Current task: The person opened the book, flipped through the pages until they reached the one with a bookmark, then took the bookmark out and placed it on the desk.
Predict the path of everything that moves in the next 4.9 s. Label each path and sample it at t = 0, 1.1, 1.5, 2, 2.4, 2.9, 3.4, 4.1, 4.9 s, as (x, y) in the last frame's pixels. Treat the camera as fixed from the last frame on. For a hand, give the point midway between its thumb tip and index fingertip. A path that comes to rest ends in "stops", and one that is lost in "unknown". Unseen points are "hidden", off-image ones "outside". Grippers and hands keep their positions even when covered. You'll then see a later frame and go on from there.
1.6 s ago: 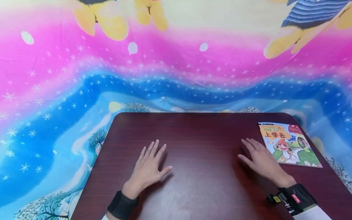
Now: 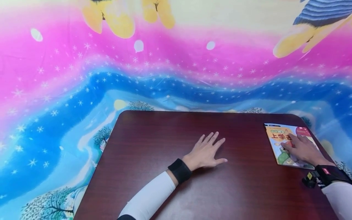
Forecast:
children's picture book: (295, 147) (268, 152) (258, 156) (254, 158) (249, 159) (238, 157) (227, 157) (213, 155) (202, 156)
right hand: (290, 138) (263, 147) (255, 150) (251, 151) (251, 155) (247, 159) (236, 161) (221, 159) (210, 160)

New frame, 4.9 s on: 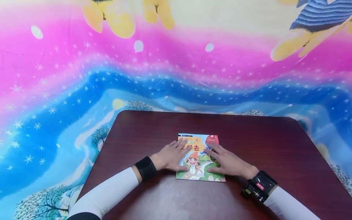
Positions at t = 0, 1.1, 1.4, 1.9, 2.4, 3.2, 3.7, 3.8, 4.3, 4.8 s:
left hand: (192, 158) (199, 167) (205, 172) (209, 176) (213, 175) (212, 169) (209, 161) (209, 158) (203, 149) (187, 141)
right hand: (207, 161) (214, 175) (216, 178) (216, 175) (215, 171) (216, 168) (226, 162) (226, 165) (216, 172) (216, 173)

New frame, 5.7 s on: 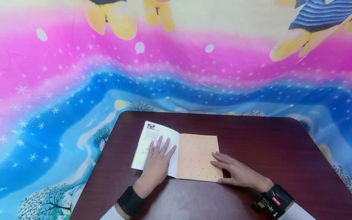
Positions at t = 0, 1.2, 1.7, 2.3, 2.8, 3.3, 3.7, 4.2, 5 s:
left hand: (173, 155) (175, 161) (176, 160) (180, 158) (186, 161) (192, 165) (193, 165) (190, 162) (186, 152)
right hand: (216, 172) (216, 172) (216, 171) (214, 164) (213, 159) (212, 154) (212, 152) (216, 146) (216, 149)

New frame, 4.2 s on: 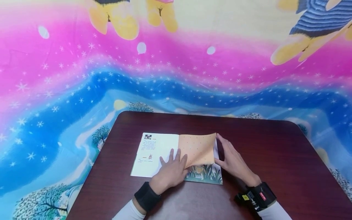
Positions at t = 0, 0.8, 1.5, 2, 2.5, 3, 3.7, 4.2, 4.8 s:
left hand: (190, 163) (186, 153) (171, 138) (168, 145) (173, 156) (176, 161) (179, 162) (181, 164) (186, 166)
right hand: (216, 148) (215, 151) (215, 155) (216, 156) (217, 159) (216, 165) (213, 170) (212, 171) (212, 168)

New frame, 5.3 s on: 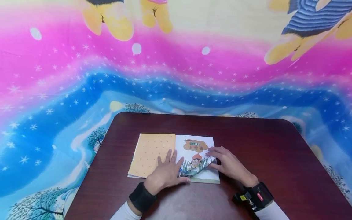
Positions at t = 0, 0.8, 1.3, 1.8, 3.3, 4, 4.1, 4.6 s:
left hand: (188, 169) (185, 166) (184, 161) (180, 151) (175, 160) (175, 163) (175, 163) (178, 164)
right hand: (209, 162) (214, 153) (217, 154) (214, 161) (213, 165) (212, 168) stops

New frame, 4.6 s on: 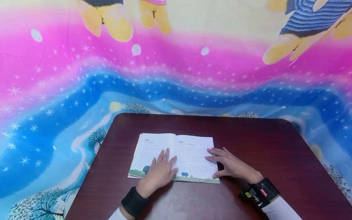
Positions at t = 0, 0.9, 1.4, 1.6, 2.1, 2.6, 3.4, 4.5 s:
right hand: (211, 168) (209, 163) (210, 158) (211, 156) (211, 153) (214, 150) (209, 165) (210, 170)

